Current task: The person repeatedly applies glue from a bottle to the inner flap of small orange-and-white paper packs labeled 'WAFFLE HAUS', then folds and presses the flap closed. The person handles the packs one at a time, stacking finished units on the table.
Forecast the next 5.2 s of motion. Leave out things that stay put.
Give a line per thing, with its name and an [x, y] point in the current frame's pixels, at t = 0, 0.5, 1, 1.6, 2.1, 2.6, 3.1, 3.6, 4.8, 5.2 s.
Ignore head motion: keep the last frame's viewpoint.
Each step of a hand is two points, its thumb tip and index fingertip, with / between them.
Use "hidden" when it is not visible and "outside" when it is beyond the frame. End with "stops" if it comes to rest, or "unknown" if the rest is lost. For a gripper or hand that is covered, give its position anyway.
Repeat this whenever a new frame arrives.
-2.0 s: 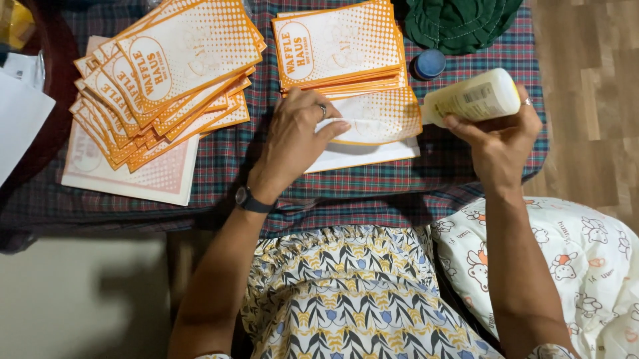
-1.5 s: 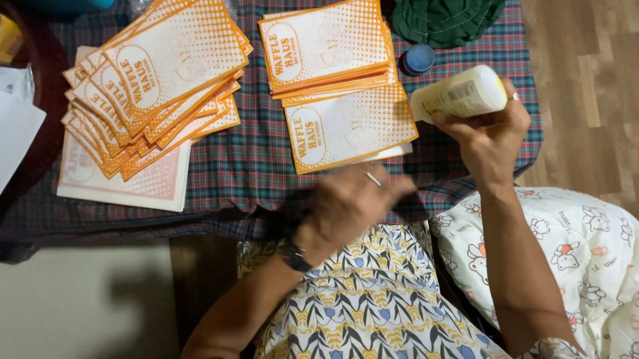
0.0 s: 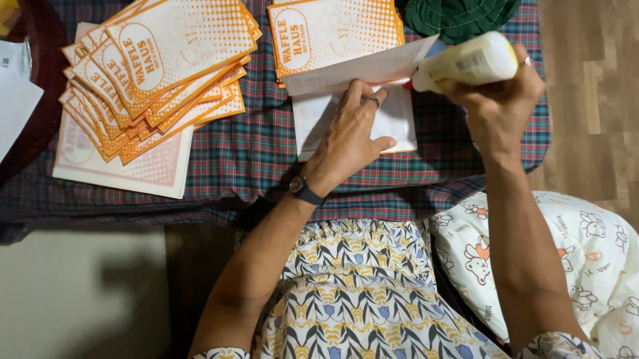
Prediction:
white glue bottle with red tip: [465, 64] [479, 117] [417, 139] [453, 102] [500, 103] stops
orange-and-white Waffle Haus paper pack: [354, 120] [352, 119] [350, 121] [347, 120] [352, 116] [354, 118] [353, 120] [357, 144] [161, 54] [161, 54]
orange-and-white Waffle Haus paper pack: [334, 32] [334, 32] [334, 32] [334, 32] [334, 32] [334, 32] [334, 32] [334, 32] [367, 120] [361, 125]
left hand: [396, 144]/[383, 89] [391, 141]/[382, 89] [377, 91]/[368, 119] [378, 121]/[370, 122] [340, 161]/[339, 158] [328, 155]/[329, 152] [375, 131]/[367, 110] [386, 213]/[384, 128] [354, 115]/[346, 108] [408, 158]/[395, 166]
right hand: [445, 87]/[480, 59] [458, 140]/[489, 114] [400, 157]/[428, 140] [442, 124]/[464, 82] [500, 103]/[524, 71] [404, 151]/[397, 139] [393, 149]/[397, 86] [398, 63]/[384, 30] [448, 135]/[422, 138] [459, 110]/[443, 92]

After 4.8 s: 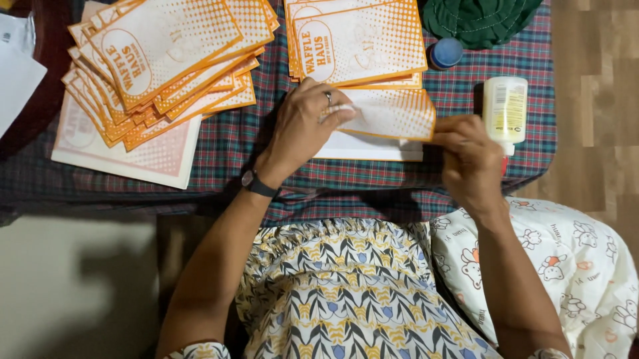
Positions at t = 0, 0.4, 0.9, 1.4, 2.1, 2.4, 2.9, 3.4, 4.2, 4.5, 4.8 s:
white glue bottle with red tip: [505, 114] [505, 114] [519, 91] [487, 101] [482, 126] [511, 131] [454, 146] [352, 150] [495, 117] [501, 117] [501, 117]
left hand: [357, 116]/[350, 108] [409, 161]/[395, 169] [407, 145]/[386, 110] [407, 168]/[396, 88] [403, 182]/[395, 87] [404, 162]/[396, 89] [384, 140]/[396, 97] [381, 101]/[377, 120] [346, 189]/[340, 204] [335, 162]/[335, 153] [334, 161]/[334, 156]
right hand: [448, 141]/[423, 142] [460, 117]/[445, 98] [523, 98]/[541, 86] [481, 113]/[517, 102] [482, 138]/[513, 129] [509, 147]/[545, 133] [455, 160]/[489, 145] [358, 160]/[378, 139] [510, 103]/[529, 78] [440, 141]/[443, 140] [414, 162]/[407, 153]

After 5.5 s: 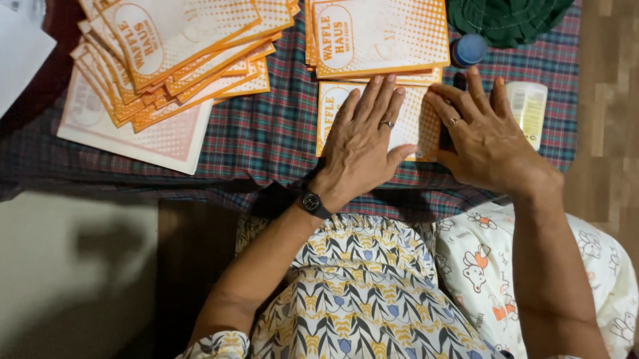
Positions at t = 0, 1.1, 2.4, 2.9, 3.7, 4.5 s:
white glue bottle with red tip: [527, 115] [527, 115] [527, 115] [544, 97] [519, 100] [529, 149]
orange-and-white Waffle Haus paper pack: [379, 121] [178, 12] [192, 15] stops
orange-and-white Waffle Haus paper pack: [380, 35] [392, 120] stops
left hand: [418, 147]/[403, 85] [239, 29]/outside [430, 125]/[409, 128] [435, 152]/[432, 86] [427, 179]/[427, 87] [427, 157]/[433, 85]
right hand: [428, 153]/[430, 93] [430, 159]/[416, 137] [518, 112]/[554, 76] [534, 108]/[582, 102] [504, 107]/[547, 107] [514, 161]/[543, 153]

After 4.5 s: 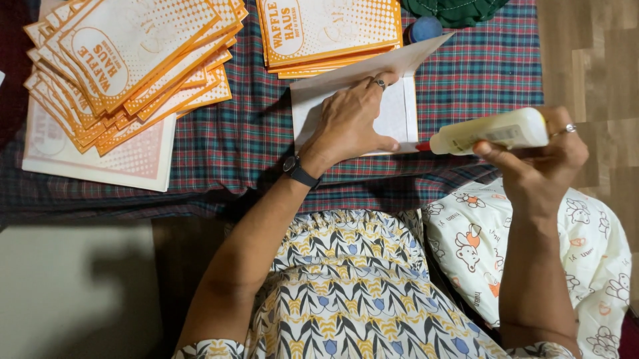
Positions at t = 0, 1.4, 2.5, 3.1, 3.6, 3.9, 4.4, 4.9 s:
white glue bottle with red tip: [489, 133] [492, 96] [481, 87] stops
left hand: [398, 149]/[395, 78] [360, 173]/[360, 183] [335, 159]/[333, 152] [335, 167]/[331, 156] [323, 161]/[322, 155] [321, 156]/[317, 162] [362, 101]/[360, 87] [351, 125]/[291, 84]
right hand: [479, 145]/[506, 135] [497, 77]/[517, 59] [409, 145]/[401, 133] [408, 143]/[401, 135] [413, 137]/[399, 111] [419, 139]/[397, 77] [411, 137]/[393, 77] [408, 141]/[394, 73]

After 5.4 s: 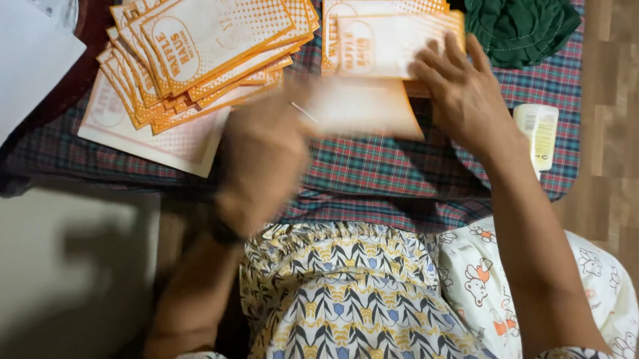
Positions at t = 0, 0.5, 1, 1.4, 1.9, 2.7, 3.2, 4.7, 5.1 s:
white glue bottle with red tip: [536, 138] [536, 138] [536, 138] [536, 138] [578, 132] [538, 102] [550, 167] [472, 150] [532, 147]
orange-and-white Waffle Haus paper pack: [357, 110] [224, 29] stops
orange-and-white Waffle Haus paper pack: [397, 45] [406, 139] [406, 135] [401, 140] [401, 134] [399, 138] [398, 139] [401, 135] [402, 134]
left hand: [286, 124]/[321, 94] [363, 130]/[373, 113] [386, 122]/[380, 121] [453, 182]/[438, 168] [445, 164]/[436, 107] [441, 191]/[440, 95] [442, 188]/[440, 96] [432, 128]/[432, 128] [399, 198]/[387, 210]
right hand: [444, 87]/[414, 70] [483, 153]/[468, 134] [472, 154]/[442, 147] [484, 143]/[467, 116] [553, 135]/[583, 115] [517, 108]/[564, 108] [540, 177]/[573, 162] [474, 159]/[509, 130] [543, 127]/[557, 115]

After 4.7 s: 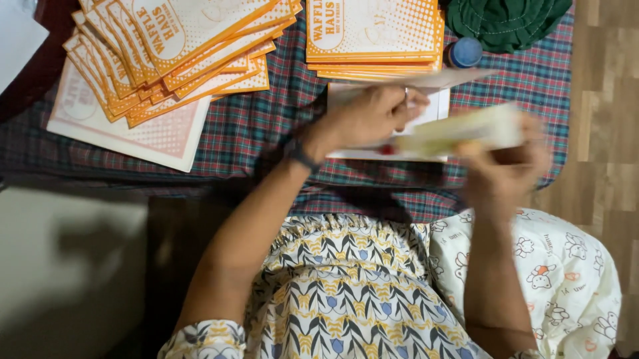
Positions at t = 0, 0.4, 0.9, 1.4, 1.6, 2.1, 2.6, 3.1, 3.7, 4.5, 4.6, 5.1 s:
white glue bottle with red tip: [459, 133] [519, 130] [534, 116] [534, 116] [534, 116] [534, 116] [534, 116] [534, 116] [534, 116] [534, 116] [534, 116] [528, 124]
orange-and-white Waffle Haus paper pack: [387, 120] [388, 119] [391, 117] [390, 117] [390, 118] [385, 116] [380, 115] [389, 126] [197, 8] [209, 7] stops
orange-and-white Waffle Haus paper pack: [371, 22] [371, 22] [371, 22] [371, 22] [371, 22] [371, 22] [371, 22] [371, 22] [387, 122] [396, 122] [401, 120] [386, 122]
left hand: [419, 111]/[419, 112] [386, 185]/[375, 197] [357, 161]/[357, 155] [357, 159]/[356, 155] [358, 159]/[357, 153] [397, 134]/[408, 121] [343, 103]/[338, 72] [407, 198]/[410, 117] [256, 31]/outside [377, 111]/[370, 97] [406, 144]/[388, 102] [424, 140]/[398, 136]
right hand: [461, 143]/[496, 112] [530, 110]/[543, 97] [438, 151]/[432, 148] [437, 154]/[431, 151] [433, 151]/[434, 146] [435, 149]/[438, 84] [436, 148]/[437, 83] [414, 62]/[411, 23] [425, 163]/[417, 137] [469, 158]/[445, 141] [472, 158]/[457, 145] [513, 136]/[549, 106]

